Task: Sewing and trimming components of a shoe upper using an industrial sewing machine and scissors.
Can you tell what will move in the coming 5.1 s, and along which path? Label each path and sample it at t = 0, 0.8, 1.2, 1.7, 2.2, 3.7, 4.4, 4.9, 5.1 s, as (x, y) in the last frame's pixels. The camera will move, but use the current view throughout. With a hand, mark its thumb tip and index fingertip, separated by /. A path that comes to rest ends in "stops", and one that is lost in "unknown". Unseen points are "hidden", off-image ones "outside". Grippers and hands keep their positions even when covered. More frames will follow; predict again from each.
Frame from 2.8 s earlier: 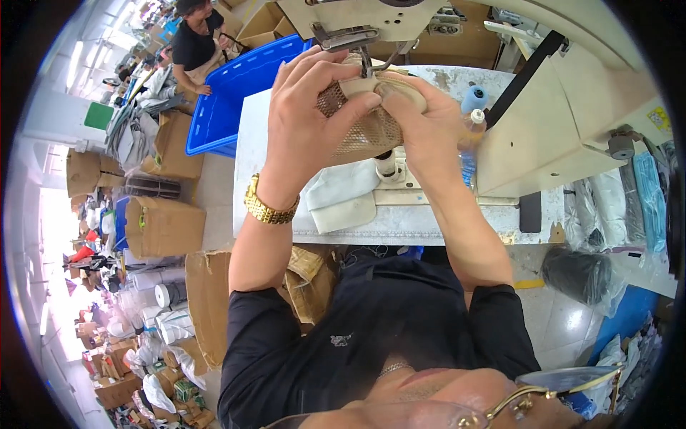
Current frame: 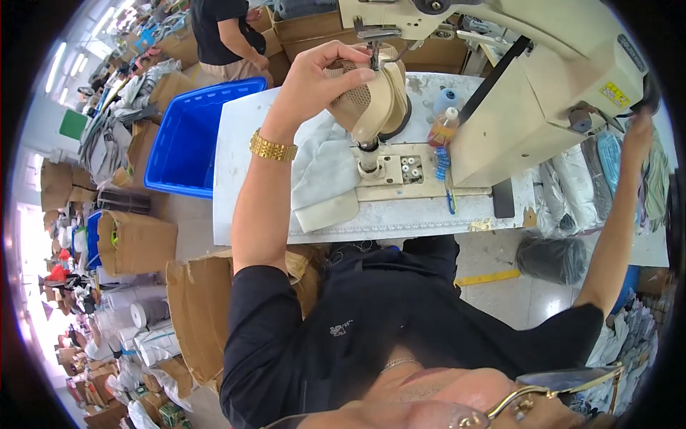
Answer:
beige mesh shoe upper: (370, 97) (367, 92) (368, 84) (359, 82) (356, 83) (350, 93) (350, 103) (342, 107) (339, 134)
left hand: (369, 79)/(365, 66) (371, 89)/(366, 67) (367, 83)/(361, 63) (357, 74)/(357, 59) (354, 71)/(354, 60) (357, 69)/(346, 65) (362, 79)/(348, 63) (360, 72)/(350, 66) (360, 84)/(355, 68)
right hand: (621, 116)/(619, 108) (375, 101)/(376, 114) (371, 104)/(366, 107) (370, 90)/(360, 97) (377, 83)/(364, 91) (365, 89)/(366, 93) (364, 113)/(361, 109) (350, 133)/(347, 120) (348, 149)/(343, 131)

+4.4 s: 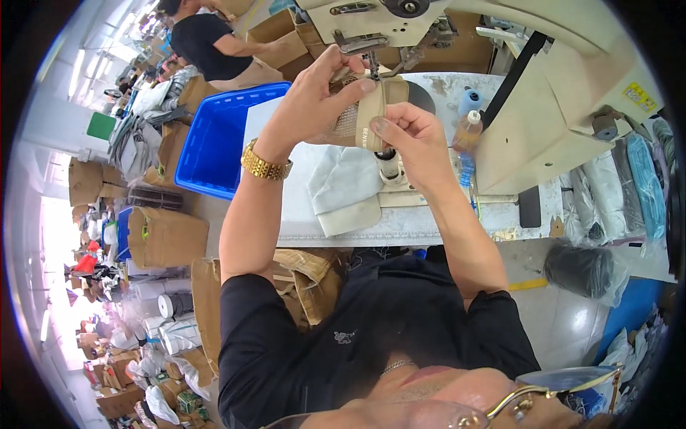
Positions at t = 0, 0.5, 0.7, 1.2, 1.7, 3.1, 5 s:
beige mesh shoe upper: (360, 114) (352, 118) (350, 146) (344, 130) (347, 131) (356, 131) (357, 117)
left hand: (371, 87)/(357, 71) (368, 81)/(359, 74) (368, 94)/(362, 77) (362, 87)/(364, 77) (365, 84)/(366, 79) (366, 126)/(365, 94) (365, 101)/(365, 73)
right hand: (375, 123)/(372, 119) (362, 145)/(359, 130) (358, 161)/(354, 142) (367, 113)/(366, 111) (383, 102)/(374, 109) (375, 143)/(370, 116) (376, 113)/(369, 110)

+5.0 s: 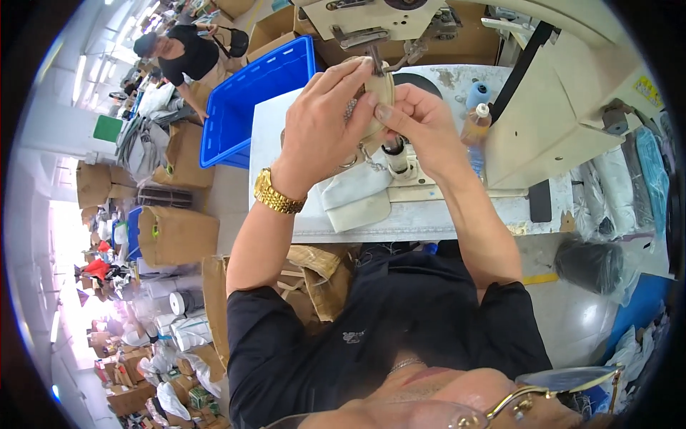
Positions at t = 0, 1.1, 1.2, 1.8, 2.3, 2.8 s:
beige mesh shoe upper: (362, 114) (336, 132) (337, 134) (353, 143) (374, 153) (391, 147)
left hand: (370, 97)/(369, 68) (365, 85)/(369, 62) (366, 84)/(373, 65) (367, 73)/(372, 60) (390, 121)/(364, 67) (405, 117)/(363, 62)
right hand: (381, 109)/(374, 106) (373, 99)/(374, 114) (370, 104)/(375, 120) (376, 94)/(385, 110) (384, 103)/(392, 110) (399, 86)/(394, 86)

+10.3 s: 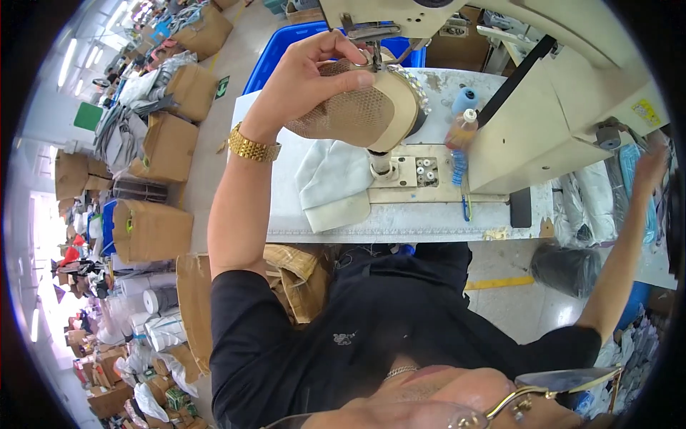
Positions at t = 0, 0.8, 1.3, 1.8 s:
beige mesh shoe upper: (359, 107) (353, 100) (355, 96) (354, 94)
left hand: (371, 79)/(361, 64) (361, 92)/(354, 75) (359, 85)/(358, 70) (361, 86)/(358, 69)
right hand: (648, 138)/(651, 131) (375, 100)/(375, 119) (380, 95)/(383, 118) (382, 107)/(397, 127)

